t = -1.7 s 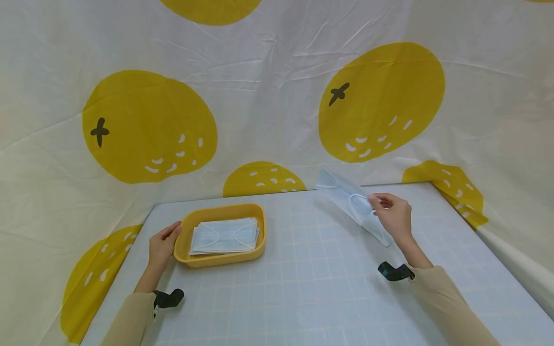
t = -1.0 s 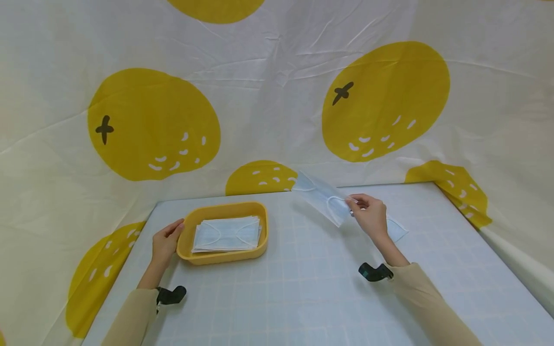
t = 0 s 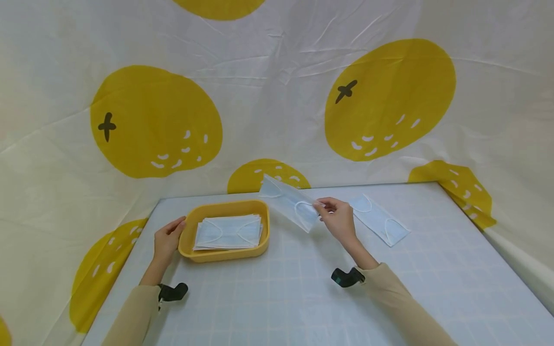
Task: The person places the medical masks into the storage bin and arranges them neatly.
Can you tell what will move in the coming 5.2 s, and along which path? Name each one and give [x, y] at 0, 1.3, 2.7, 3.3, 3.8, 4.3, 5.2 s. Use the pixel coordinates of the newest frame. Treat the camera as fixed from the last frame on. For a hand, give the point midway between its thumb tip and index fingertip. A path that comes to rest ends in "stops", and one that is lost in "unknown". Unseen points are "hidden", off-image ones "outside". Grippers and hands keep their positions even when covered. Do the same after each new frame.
light blue medical mask: [290, 202] [235, 217] [228, 231] stops
right hand: [315, 204] [259, 208] [246, 220] [248, 217] [254, 219] [267, 214] [307, 209]

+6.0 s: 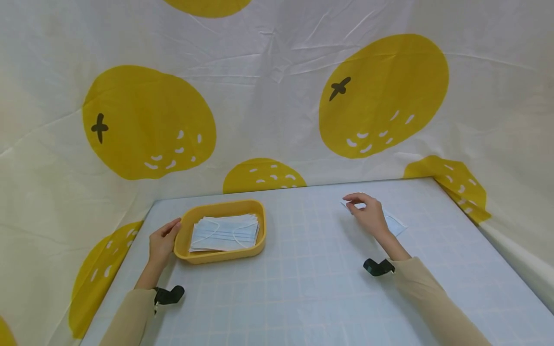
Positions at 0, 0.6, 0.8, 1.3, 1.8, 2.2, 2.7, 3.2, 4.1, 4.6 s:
light blue medical mask: [387, 221] [387, 221] [387, 221] [387, 221] [387, 221] [387, 221] [373, 216] [373, 217] [376, 213] [375, 212]
right hand: [347, 202] [374, 198] [380, 200] [391, 208] [400, 218] [404, 223] [403, 230] [403, 230] [405, 218] [408, 215]

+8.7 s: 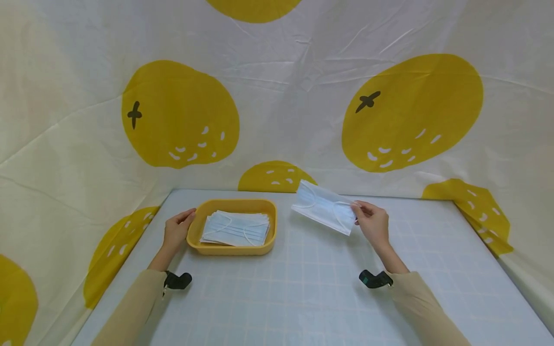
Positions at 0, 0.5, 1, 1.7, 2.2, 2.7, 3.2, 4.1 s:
light blue medical mask: [325, 207] [312, 207] [295, 210] [267, 213] [253, 216] [243, 219] [237, 223] [237, 227]
right hand: [354, 204] [341, 205] [323, 205] [293, 204] [277, 206] [266, 207] [258, 212] [256, 216]

